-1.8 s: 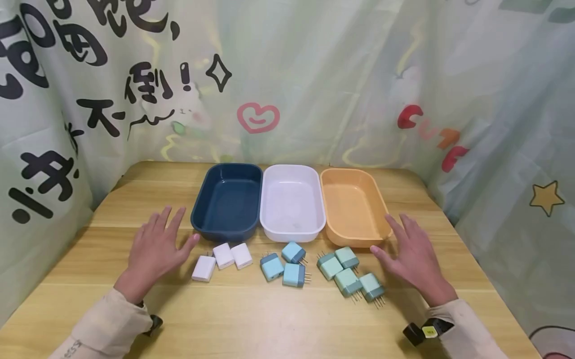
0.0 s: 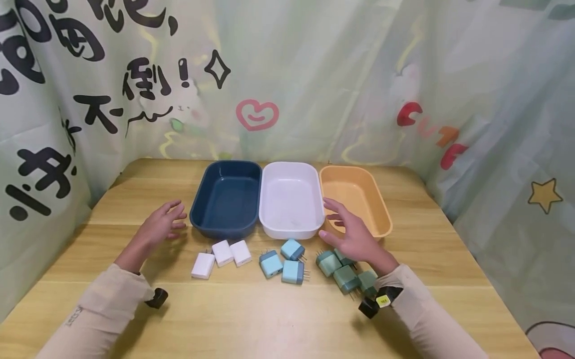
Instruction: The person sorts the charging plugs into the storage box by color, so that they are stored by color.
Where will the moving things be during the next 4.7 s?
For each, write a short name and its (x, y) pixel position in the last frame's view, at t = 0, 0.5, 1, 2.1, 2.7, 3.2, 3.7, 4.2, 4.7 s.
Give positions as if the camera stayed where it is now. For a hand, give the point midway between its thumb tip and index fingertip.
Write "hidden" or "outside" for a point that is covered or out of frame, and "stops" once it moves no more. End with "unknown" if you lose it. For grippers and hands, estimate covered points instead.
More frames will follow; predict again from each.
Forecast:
left hand: (185, 202) (188, 200) (189, 199) (194, 201) (196, 202) stops
right hand: (326, 217) (310, 218) (297, 222) (268, 233) (254, 243) (250, 248) (245, 251) stops

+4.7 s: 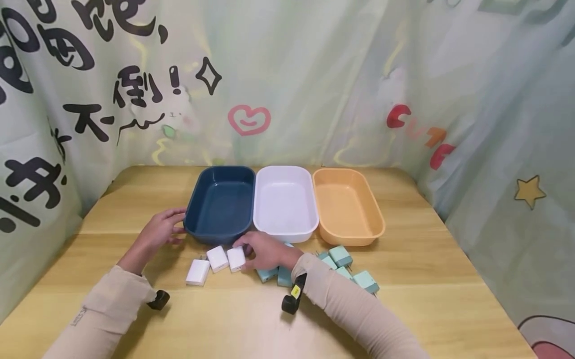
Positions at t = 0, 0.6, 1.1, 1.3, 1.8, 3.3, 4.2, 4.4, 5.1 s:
white charging plug: (236, 259) (237, 260) (235, 258) (235, 257) (234, 252) (232, 227) (228, 215) (228, 212) (229, 204)
right hand: (241, 260) (242, 261) (241, 260) (241, 260) (240, 255) (239, 229) (236, 218) (236, 214) (236, 205)

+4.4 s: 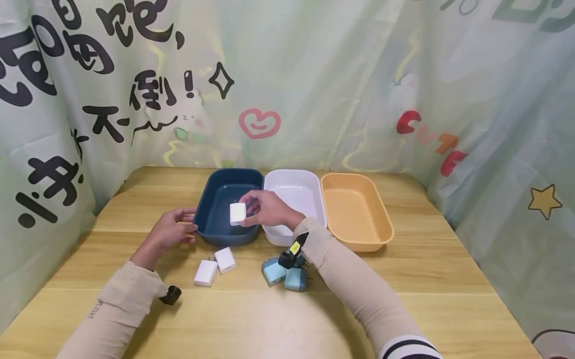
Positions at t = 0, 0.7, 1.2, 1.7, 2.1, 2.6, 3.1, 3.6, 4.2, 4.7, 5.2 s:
white charging plug: (237, 213) (238, 206) (237, 201) (235, 200) (228, 204) (229, 204) (219, 221) stops
right hand: (244, 215) (245, 207) (245, 202) (243, 202) (236, 205) (236, 206) (237, 204) (237, 209) (236, 220) (237, 226) (235, 234)

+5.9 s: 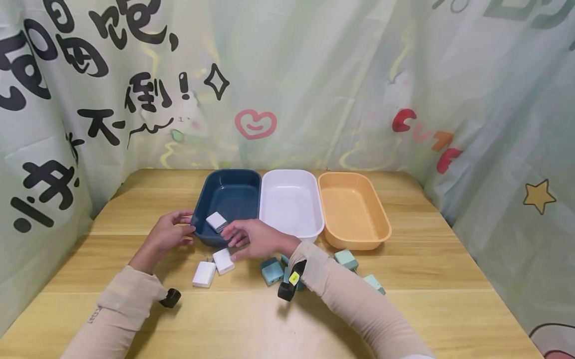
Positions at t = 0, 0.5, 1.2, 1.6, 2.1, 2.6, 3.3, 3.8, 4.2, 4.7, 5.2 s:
white charging plug: (223, 261) (223, 261) (223, 261) (223, 262) (223, 264) (224, 266) (226, 268) (225, 264) (222, 259) (221, 250) (222, 241)
right hand: (230, 249) (232, 260) (231, 267) (230, 268) (230, 265) (231, 267) (233, 270) (232, 266) (230, 259) (229, 250) (229, 242)

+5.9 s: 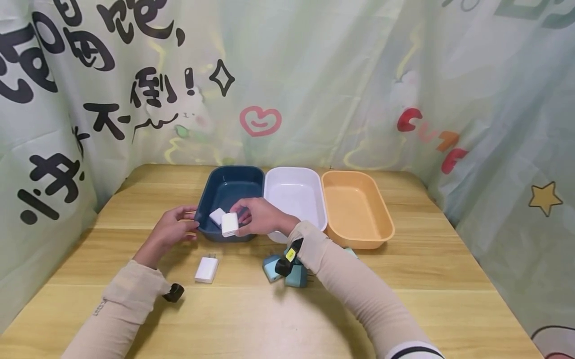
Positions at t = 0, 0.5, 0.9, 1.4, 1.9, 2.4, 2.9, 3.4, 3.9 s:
white charging plug: (229, 224) (232, 216) (234, 208) (234, 201) (234, 198) (235, 197) (235, 198) (230, 211) (230, 211)
right hand: (237, 225) (240, 218) (241, 209) (242, 202) (241, 199) (243, 198) (243, 199) (244, 200) (240, 210)

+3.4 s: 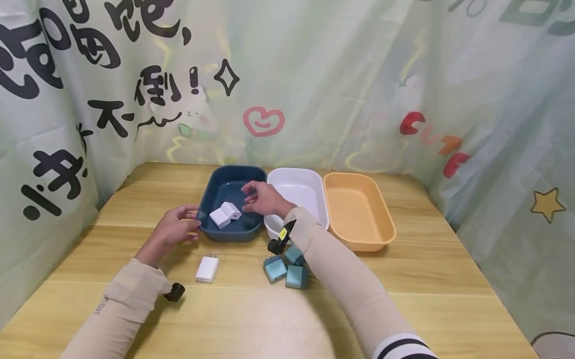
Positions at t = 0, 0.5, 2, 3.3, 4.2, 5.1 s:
white charging plug: (207, 269) (207, 269) (207, 269) (206, 269) (209, 264) (208, 243)
right hand: (246, 200) (242, 209) (219, 258) (213, 274) (216, 266) (216, 245)

